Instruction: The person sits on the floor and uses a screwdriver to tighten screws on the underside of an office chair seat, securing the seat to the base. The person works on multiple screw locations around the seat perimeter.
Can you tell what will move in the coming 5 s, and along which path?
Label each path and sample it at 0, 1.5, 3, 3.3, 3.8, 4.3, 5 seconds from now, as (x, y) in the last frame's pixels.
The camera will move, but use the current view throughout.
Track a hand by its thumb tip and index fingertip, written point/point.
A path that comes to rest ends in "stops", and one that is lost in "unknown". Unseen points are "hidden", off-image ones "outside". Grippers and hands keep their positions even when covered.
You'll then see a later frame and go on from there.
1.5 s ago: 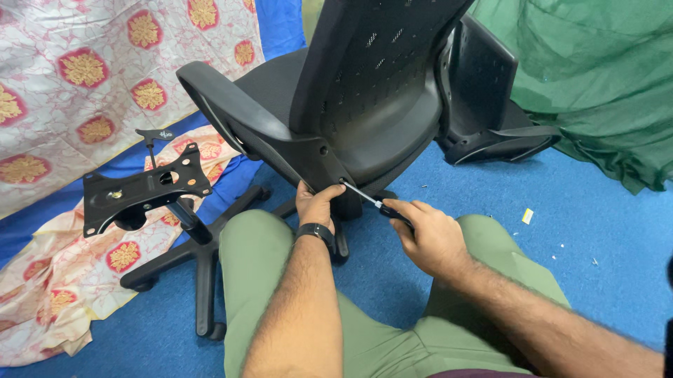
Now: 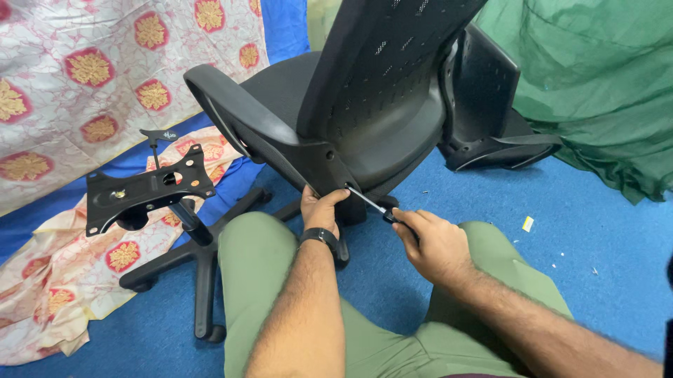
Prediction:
right hand: (397, 236)/(402, 216) (398, 233)/(401, 221) (392, 242)/(401, 228) (396, 231)/(399, 215) (400, 210)/(397, 221) (396, 226)/(394, 211) (393, 226)/(392, 210)

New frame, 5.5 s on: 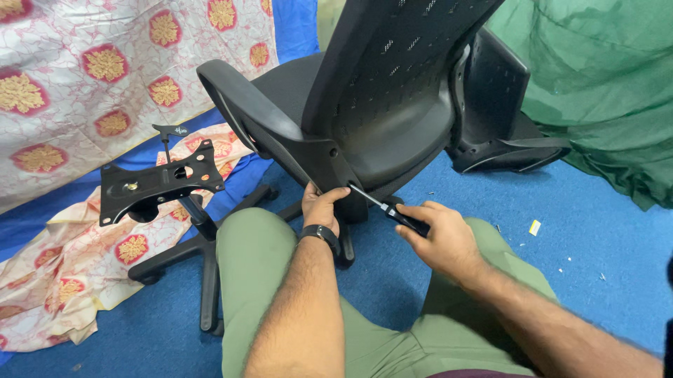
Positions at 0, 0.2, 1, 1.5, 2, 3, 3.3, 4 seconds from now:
black-handled screwdriver: (394, 214) (392, 215) (397, 221) (395, 223) (391, 213) (389, 220) (386, 215) (381, 218)
right hand: (402, 231)/(401, 208) (401, 219)/(396, 211) (405, 213)/(401, 217) (402, 221)/(395, 217) (399, 233)/(399, 214) (394, 238)/(391, 219) (392, 225)/(390, 208) (385, 229)/(382, 215)

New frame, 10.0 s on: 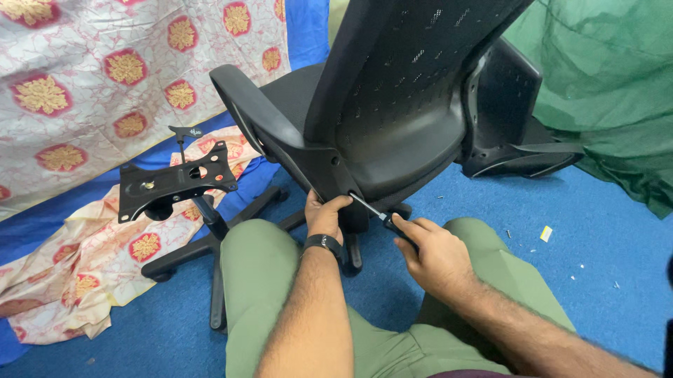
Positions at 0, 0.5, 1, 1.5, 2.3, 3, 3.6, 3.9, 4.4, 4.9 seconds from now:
left hand: (350, 200)/(331, 180) (341, 199)/(330, 180) (336, 202)/(330, 182) (336, 199)/(332, 180) (332, 200)/(331, 179) stops
right hand: (397, 241)/(393, 215) (396, 236)/(394, 220) (398, 229)/(397, 217) (397, 241)/(398, 220) (398, 242)/(398, 223) (397, 245)/(394, 223) (396, 250)/(400, 227) (396, 239)/(390, 223) (396, 244)/(393, 219) (406, 224)/(398, 223)

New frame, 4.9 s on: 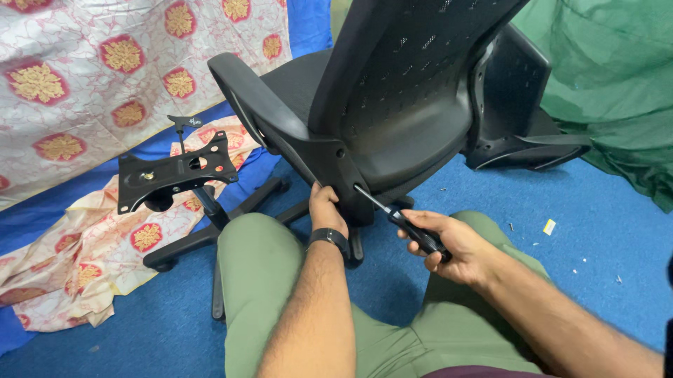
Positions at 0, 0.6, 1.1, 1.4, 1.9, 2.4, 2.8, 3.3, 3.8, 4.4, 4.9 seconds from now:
right hand: (413, 216)/(404, 215) (408, 222)/(402, 214) (406, 233)/(399, 213) (413, 219)/(401, 217) (405, 227)/(402, 213) (403, 210)/(403, 216) (401, 244)/(401, 221) (399, 220)/(397, 211) (398, 234)/(398, 205) (391, 224)/(400, 225) (398, 227)/(401, 230)

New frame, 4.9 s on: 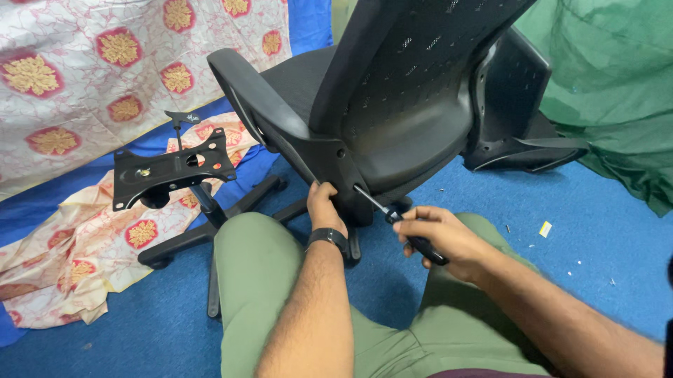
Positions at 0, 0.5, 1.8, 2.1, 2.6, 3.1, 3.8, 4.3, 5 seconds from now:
black-handled screwdriver: (400, 223) (391, 219) (393, 219) (396, 226) (376, 246) (443, 295) (498, 308) (522, 296) (561, 306)
black office chair with perforated backrest: (371, 111) (371, 115) (372, 113) (370, 114) (379, 118) (350, 143) stops
left hand: (333, 189)/(332, 175) (358, 177)/(336, 168) (362, 179)/(332, 170) (360, 178)/(331, 169) (315, 175)/(283, 184) (382, 243)/(378, 248) (461, 264)/(457, 261) (487, 278)/(481, 275) (492, 312)/(491, 314)
right hand: (399, 227)/(401, 229) (393, 221)/(396, 244) (394, 222)/(398, 219) (397, 216)/(402, 218) (374, 237)/(371, 239) (455, 308)/(441, 298) (509, 320)/(492, 307) (527, 312)/(522, 295) (565, 319)/(563, 317)

